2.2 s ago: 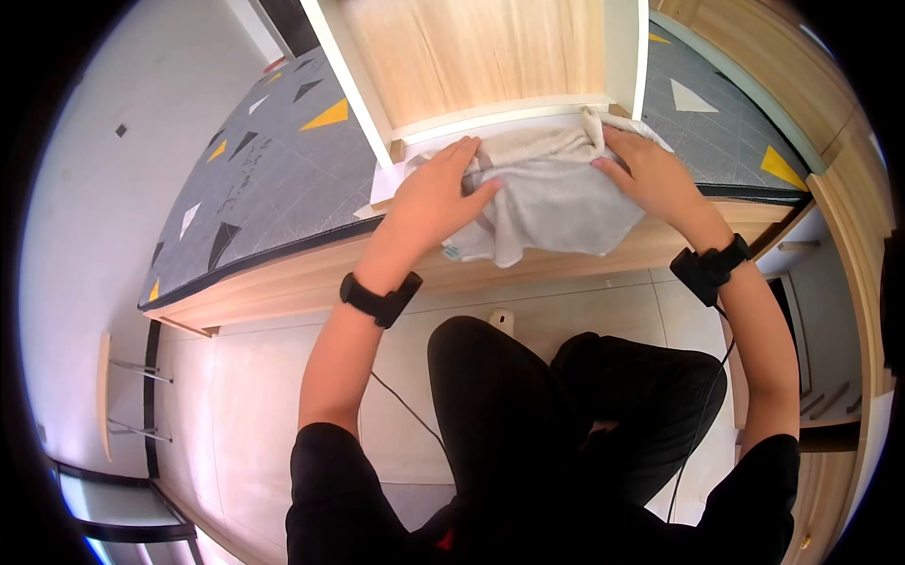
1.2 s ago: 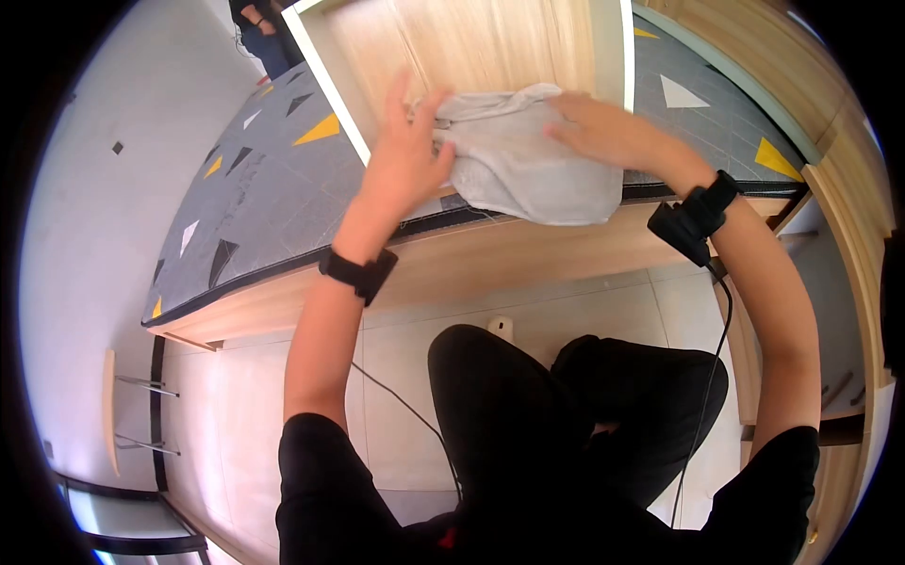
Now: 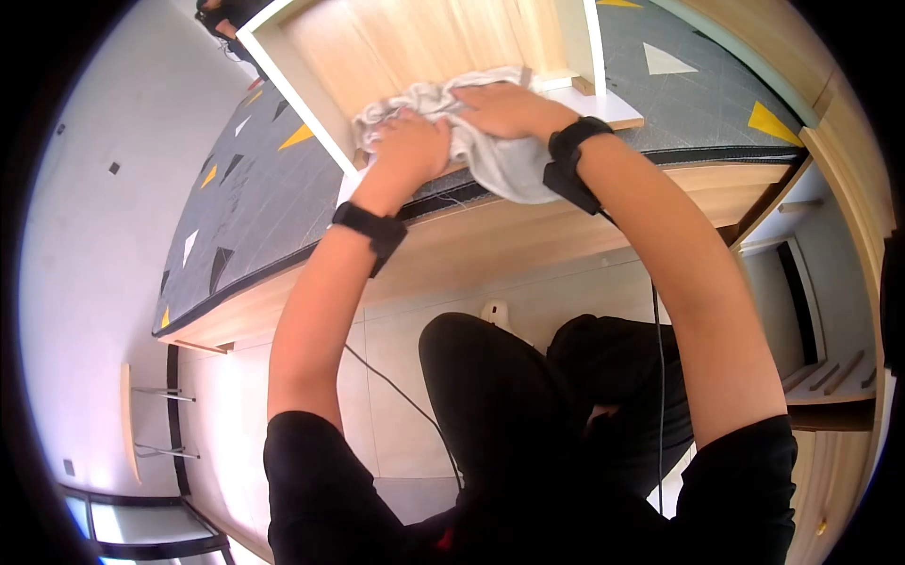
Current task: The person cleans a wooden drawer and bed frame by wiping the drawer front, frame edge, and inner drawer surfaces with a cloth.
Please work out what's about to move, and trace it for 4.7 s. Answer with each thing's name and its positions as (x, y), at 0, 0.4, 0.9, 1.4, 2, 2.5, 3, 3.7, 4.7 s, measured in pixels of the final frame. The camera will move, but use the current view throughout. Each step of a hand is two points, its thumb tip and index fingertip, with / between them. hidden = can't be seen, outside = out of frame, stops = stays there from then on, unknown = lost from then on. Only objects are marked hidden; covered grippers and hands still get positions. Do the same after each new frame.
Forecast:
light grey cleaning cloth: (470, 130) (516, 125) (513, 138) (492, 180) (441, 205) (486, 182) (490, 185) (515, 206) (460, 80)
wooden drawer with white sides: (431, 54) (431, 54) (431, 54) (431, 54) (431, 54) (431, 54) (461, 62) (487, 70) (478, 65)
left hand: (440, 128)/(404, 112) (497, 122)/(460, 97) (507, 157)/(482, 153) (448, 218)/(438, 182) (422, 198)/(400, 154) (446, 167)/(428, 125) (471, 161)/(455, 126) (482, 206)/(471, 168) (439, 18)/(399, 29)
right hand: (456, 113)/(451, 88) (531, 104)/(525, 70) (534, 124)/(519, 92) (532, 195)/(520, 125) (445, 198)/(427, 138) (523, 156)/(519, 119) (525, 157)/(521, 127) (566, 186)/(564, 159) (475, 18)/(515, 2)

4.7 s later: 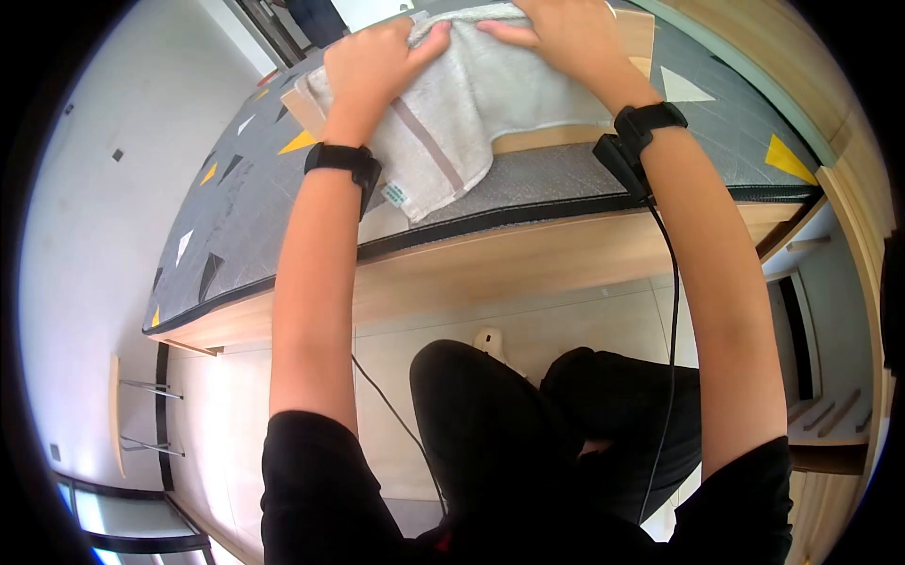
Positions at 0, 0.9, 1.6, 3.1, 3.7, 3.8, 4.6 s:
light grey cleaning cloth: (467, 99) (468, 103) (471, 95) (478, 80) (489, 90) (495, 96) (487, 113)
wooden drawer with white sides: (488, 85) (585, 91) stops
left hand: (448, 28)/(404, 38) (441, 46)/(435, 2) (471, 76)/(473, 49) (503, 74)/(484, 80) (495, 71)/(480, 77) (498, 69)/(479, 74) (485, 92)/(483, 75)
right hand: (488, 30)/(533, 15) (503, 39)/outside (502, 81)/(485, 52) (529, 95)/(532, 107) (524, 101)/(522, 112) stops

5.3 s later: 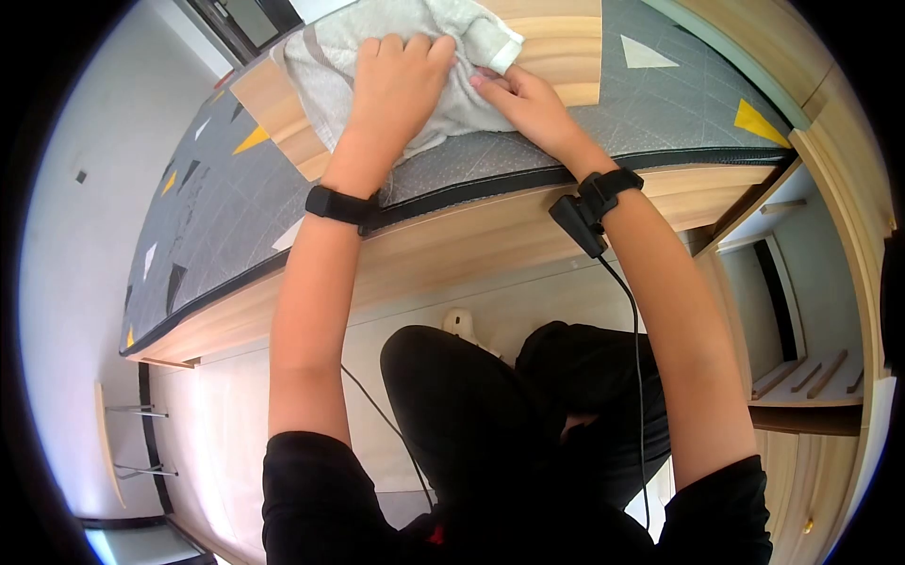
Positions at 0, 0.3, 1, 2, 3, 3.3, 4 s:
light grey cleaning cloth: (445, 71) (437, 62) (444, 85) (422, 85) (425, 115) stops
left hand: (449, 59)/(440, 50) (427, 67)/(432, 56) (438, 57)/(410, 67) (423, 99)/(411, 52) (424, 148)/(438, 111) (414, 147)/(425, 110) (415, 133)/(406, 93)
right hand: (471, 79)/(474, 76) (475, 73)/(482, 76) (477, 75)/(478, 75) (487, 94)/(488, 62) (490, 123)/(476, 95) (495, 120)/(488, 87) (477, 122)/(484, 77)

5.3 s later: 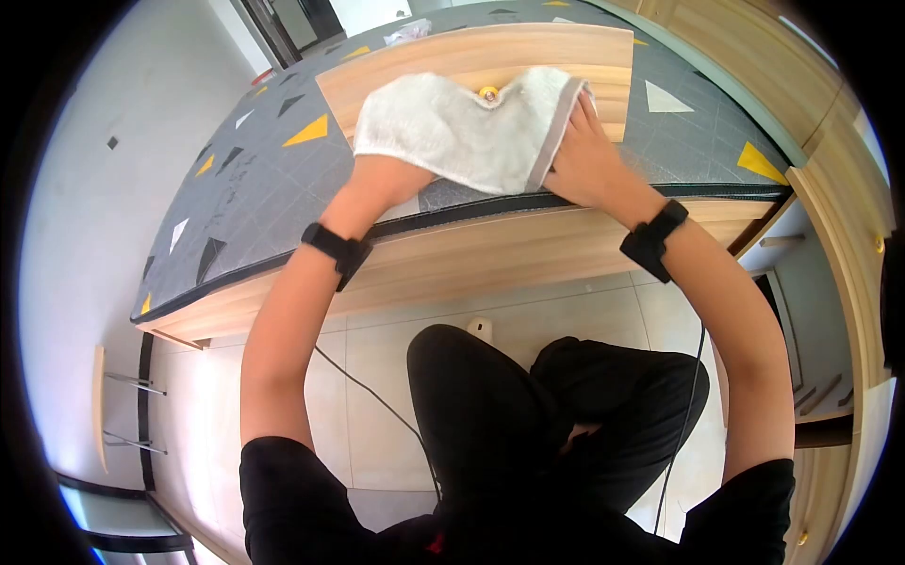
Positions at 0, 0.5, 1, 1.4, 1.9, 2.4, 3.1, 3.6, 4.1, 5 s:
light grey cleaning cloth: (474, 134) (450, 85) (474, 79) (472, 87) (480, 88) (493, 114) (498, 175) (502, 190) (497, 191) (422, 209)
wooden drawer with white sides: (478, 71) (478, 71) (500, 129) (495, 136) (505, 133) (471, 63) (484, 96) (484, 105) (478, 95) (474, 101)
left hand: (452, 139)/(453, 106) (422, 101)/(418, 58) (422, 42)/(399, 50) (422, 33)/(397, 56) (417, 40)/(391, 64) (432, 88)/(393, 110) (421, 184)/(415, 164) (440, 196)/(424, 177) (459, 194)/(454, 168) (416, 237)/(412, 198)
right hand: (536, 162)/(528, 108) (530, 85)/(527, 56) (542, 28)/(556, 36) (539, 25)/(554, 34) (551, 36)/(562, 44) (578, 84)/(593, 83) (600, 159)/(600, 146) (585, 177)/(601, 176) (575, 175)/(586, 168) (439, 198)/(429, 180)

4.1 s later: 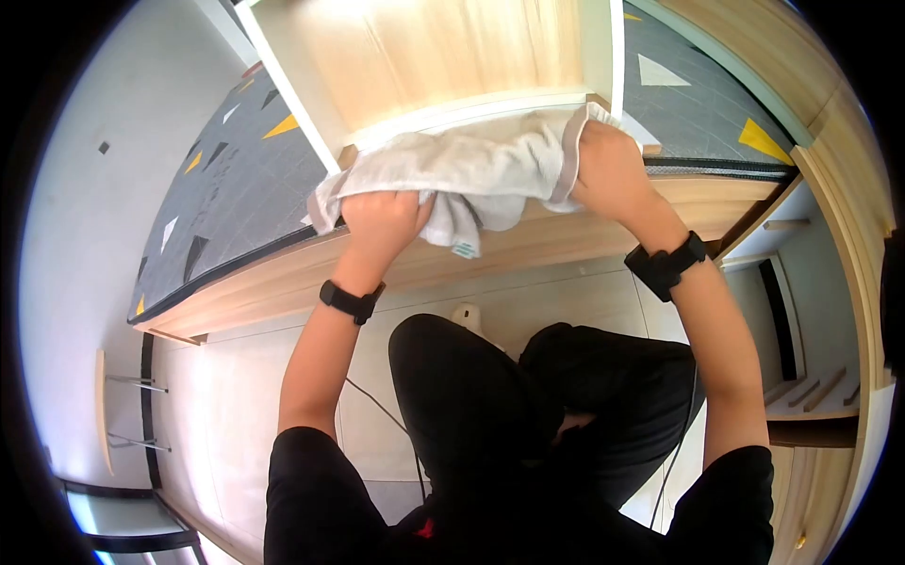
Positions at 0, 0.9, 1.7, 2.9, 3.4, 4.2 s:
light grey cleaning cloth: (470, 172) (392, 195) (416, 172) (481, 117) (471, 121) (453, 134)
wooden drawer with white sides: (452, 73) (436, 81) (449, 66) (414, 66) stops
left hand: (429, 177)/(422, 150) (387, 225)/(379, 185) (405, 176)/(382, 172) (457, 115)/(455, 99) (427, 133)/(418, 111) (418, 146)/(413, 127)
right hand: (556, 152)/(568, 144) (408, 183)/(399, 165) (429, 135)/(462, 129) (511, 103)/(537, 87) (506, 112)/(513, 97) (490, 107)/(493, 78)

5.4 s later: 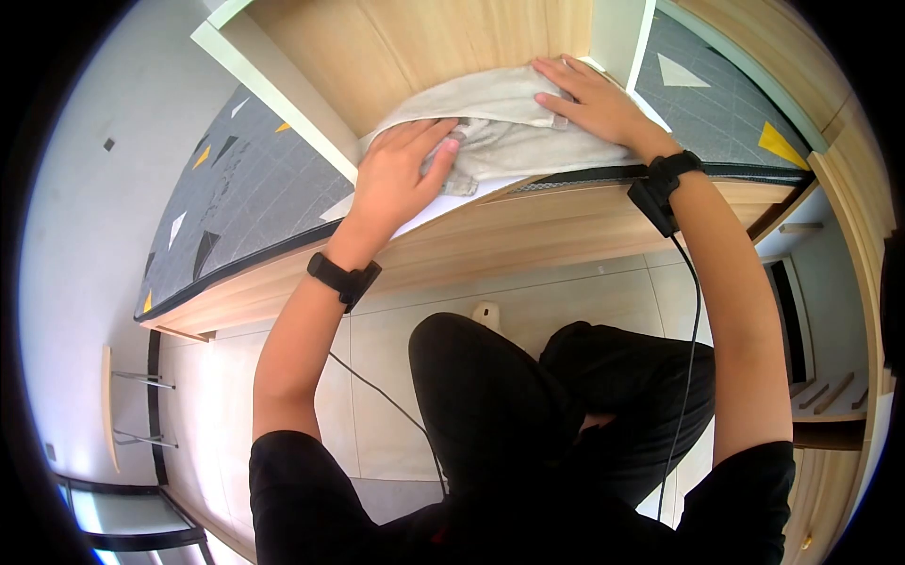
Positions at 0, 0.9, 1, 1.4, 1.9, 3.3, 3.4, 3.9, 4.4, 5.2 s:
light grey cleaning cloth: (495, 127) (503, 125) (505, 124) (505, 125) (501, 138) (442, 176) (444, 177) (487, 170) (514, 161) (493, 156)
left hand: (453, 144)/(450, 121) (450, 139)/(452, 119) (454, 140)/(455, 119) (453, 143)/(453, 117) (469, 167)/(464, 118) (447, 232)/(429, 190) (451, 233)/(431, 190) (481, 227)/(456, 187) (488, 229)/(487, 181) (499, 191)/(478, 149)
right hand: (539, 96)/(536, 59) (555, 91)/(576, 56) (552, 90)/(571, 55) (552, 104)/(567, 60) (554, 131)/(553, 97) (474, 180)/(467, 138) (473, 179)/(468, 139) (542, 153)/(550, 119) (586, 127)/(598, 98) (525, 157)/(541, 118)

